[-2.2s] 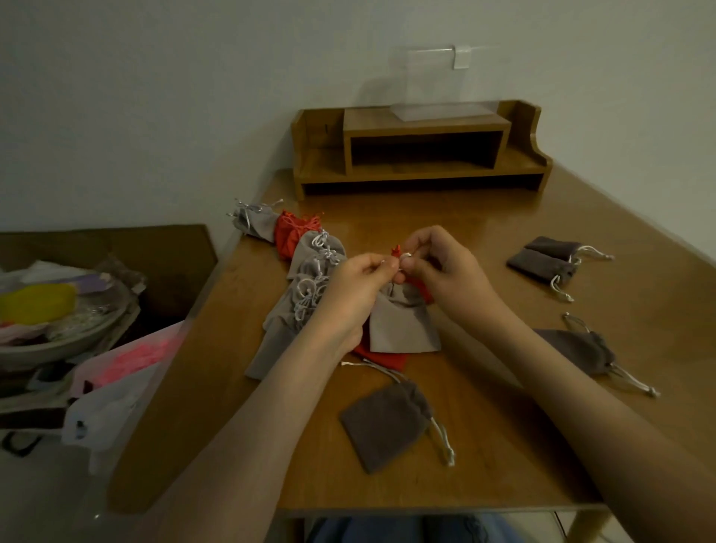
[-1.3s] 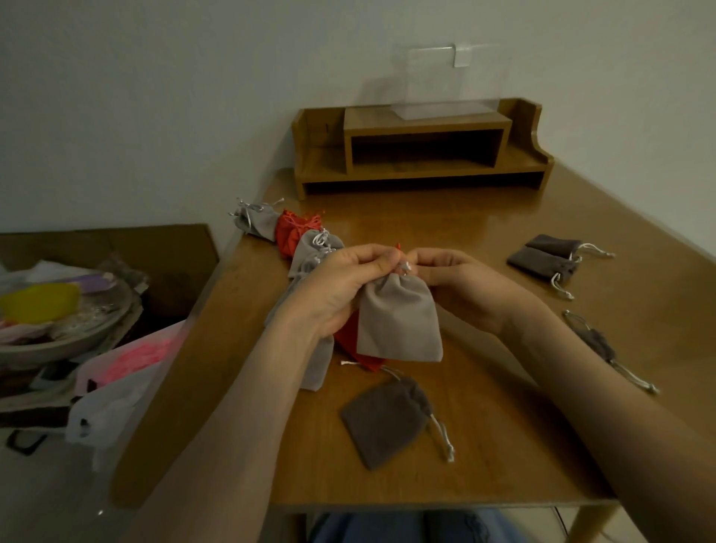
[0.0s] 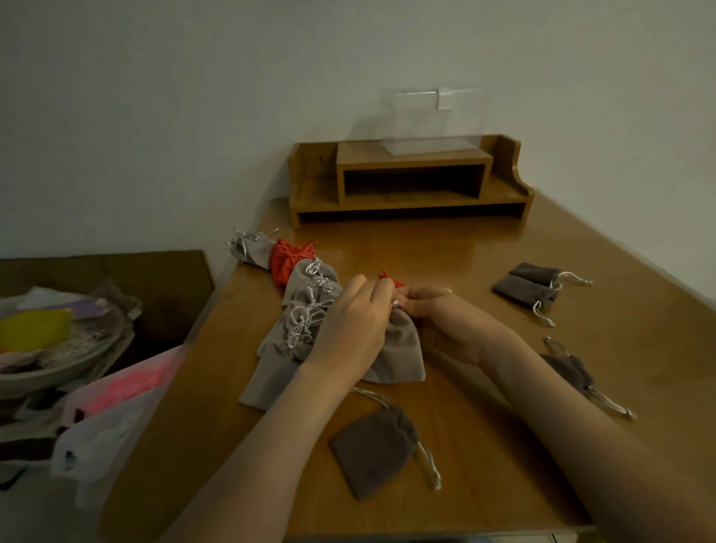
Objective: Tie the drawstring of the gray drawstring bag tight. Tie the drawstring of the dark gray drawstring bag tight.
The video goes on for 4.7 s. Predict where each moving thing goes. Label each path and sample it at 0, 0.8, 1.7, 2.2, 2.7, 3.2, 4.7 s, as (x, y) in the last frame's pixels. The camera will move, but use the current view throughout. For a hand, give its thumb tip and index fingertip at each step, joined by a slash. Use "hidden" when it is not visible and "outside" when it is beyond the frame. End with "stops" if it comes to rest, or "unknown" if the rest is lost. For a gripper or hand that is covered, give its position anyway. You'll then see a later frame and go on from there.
light gray drawstring bag: (401, 349) (384, 341) (411, 321) (413, 290) (429, 313) (422, 321) (406, 306)
dark gray drawstring bag: (374, 449) (374, 449) (374, 449) (374, 449) (374, 449) (374, 449) (409, 333)
red drawstring bag: (361, 380) (361, 380) (361, 380) (388, 310) stops
left hand: (383, 309)/(389, 305) (379, 288)/(376, 295) (373, 292)/(354, 291) (370, 303)/(363, 316) (408, 311)/(421, 295) (392, 393)/(395, 372) (378, 310)/(390, 304)
right hand: (394, 305)/(383, 304) (390, 297)/(388, 302) (400, 299)/(408, 274) (412, 267)/(430, 255) (434, 289)/(457, 274) (414, 290)/(422, 274) (423, 285)/(415, 298)

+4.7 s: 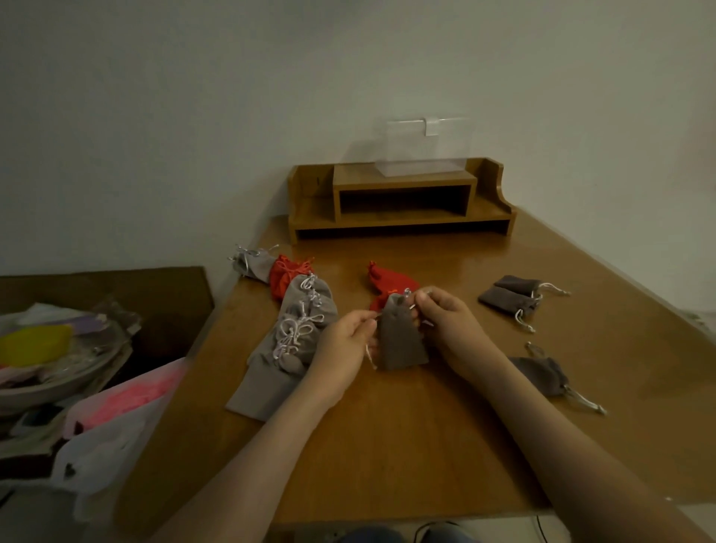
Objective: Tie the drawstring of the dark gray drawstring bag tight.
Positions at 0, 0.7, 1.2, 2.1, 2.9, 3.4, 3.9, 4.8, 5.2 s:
dark gray drawstring bag: (401, 339) (397, 350) (416, 374) (404, 359) (408, 366) (411, 371) (411, 368) (411, 369) (405, 372)
left hand: (372, 318)/(383, 313) (355, 296)/(371, 303) (402, 347)/(415, 339) (378, 316)/(383, 334) (378, 319)/(383, 325) (384, 324)/(393, 325) (375, 332)/(376, 329) (385, 327)/(385, 325) (382, 325)/(383, 322)
right hand: (413, 295)/(406, 307) (415, 298)/(409, 307) (387, 324)/(391, 322) (384, 319)/(386, 325) (377, 326)/(379, 330) (385, 332)/(375, 338) (383, 326)/(380, 336) (388, 323)/(386, 327) (385, 327)/(370, 310)

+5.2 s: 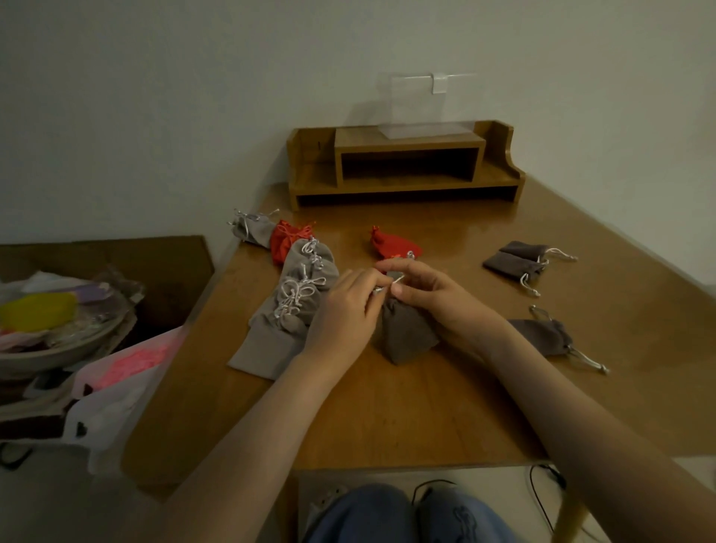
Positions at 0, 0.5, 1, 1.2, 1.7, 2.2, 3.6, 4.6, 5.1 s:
dark gray drawstring bag: (407, 331) (412, 327) (420, 305) (393, 307) (399, 322) (396, 335) (386, 302) (380, 331) (385, 337)
left hand: (385, 286)/(385, 283) (387, 284)/(387, 282) (378, 276)/(379, 281) (360, 274)/(369, 277) (385, 274)/(375, 306) (378, 274)/(381, 299) (372, 262)/(387, 265) (375, 281)/(383, 284) (387, 290)/(391, 290)
right hand: (388, 288)/(373, 270) (393, 283)/(387, 290) (415, 258)/(405, 273) (416, 263)/(408, 282) (416, 265)/(393, 268) (380, 299)/(377, 305) (413, 281)/(401, 288) (390, 289)/(381, 294) (385, 296)/(391, 276)

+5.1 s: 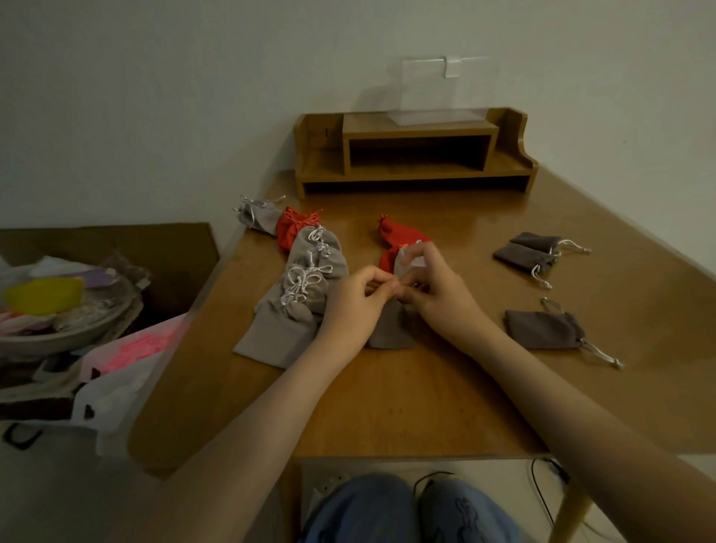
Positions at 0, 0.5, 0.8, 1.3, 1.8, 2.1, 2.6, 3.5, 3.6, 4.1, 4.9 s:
dark gray drawstring bag: (392, 327) (400, 322) (398, 322) (394, 321) (386, 325) (393, 320) (395, 318) (417, 326) (412, 331) (396, 331) (390, 325)
left hand: (395, 279)/(399, 279) (395, 271)/(397, 275) (393, 271)/(392, 271) (396, 276)/(400, 278) (392, 271)/(397, 275) (391, 270)/(402, 273) (392, 266)/(400, 267) (398, 288)/(401, 285) (397, 293)/(397, 290) (389, 302)/(385, 298) (383, 267)/(385, 270)
right hand: (393, 285)/(400, 265) (400, 272)/(393, 282) (396, 274)/(392, 276) (399, 276)/(398, 277) (387, 287)/(382, 292) (390, 287)/(390, 293) (395, 271)/(392, 290) (397, 287)/(389, 297) (396, 289)/(390, 298) (390, 290)/(388, 302) (393, 267)/(386, 287)

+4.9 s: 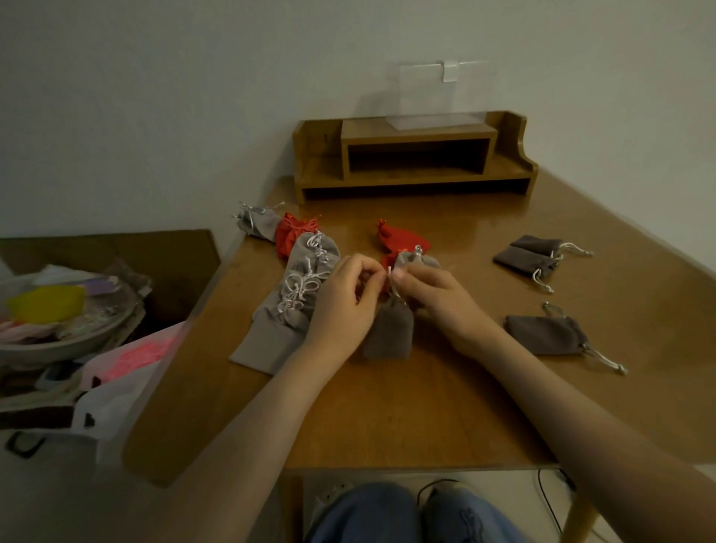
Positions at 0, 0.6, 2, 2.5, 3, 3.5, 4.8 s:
dark gray drawstring bag: (389, 331) (381, 333) (408, 318) (395, 320) (377, 321) (386, 325) (398, 324)
left hand: (381, 273)/(383, 276) (380, 269)/(381, 275) (395, 273)/(399, 281) (390, 275)/(396, 275) (380, 264)/(386, 272) (379, 272)/(382, 269) (391, 280)/(396, 287)
right hand: (391, 273)/(385, 293) (395, 278)/(386, 273) (398, 271)/(378, 258) (394, 278)/(395, 291) (389, 284)/(394, 302) (399, 275)/(396, 292) (389, 290)/(375, 272)

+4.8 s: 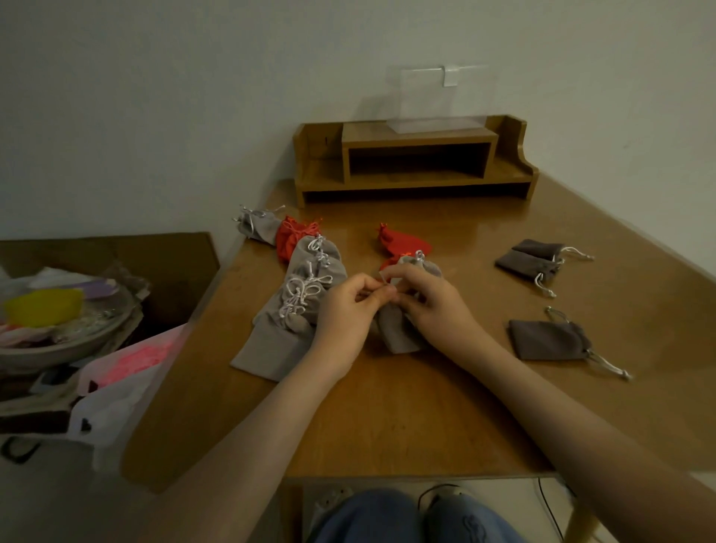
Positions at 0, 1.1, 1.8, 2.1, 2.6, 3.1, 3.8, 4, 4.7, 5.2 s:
dark gray drawstring bag: (401, 329) (400, 324) (407, 331) (410, 329) (405, 319) (406, 324) (386, 322) (382, 321) (390, 343) (384, 332)
left hand: (394, 285)/(398, 292) (385, 280)/(391, 281) (394, 288)/(396, 293) (396, 292)/(406, 295) (390, 286)/(401, 289) (396, 285)/(403, 288) (387, 272)/(397, 280) (389, 272)/(396, 278) (395, 302)/(392, 300) (387, 289)/(384, 285)
right hand: (391, 295)/(377, 276) (392, 289)/(385, 278) (402, 286)/(399, 289) (400, 288)/(398, 290) (396, 284)/(389, 284) (400, 281)/(400, 278) (388, 284)/(390, 289) (388, 282)/(385, 293) (395, 296)/(397, 308) (391, 290)/(382, 297)

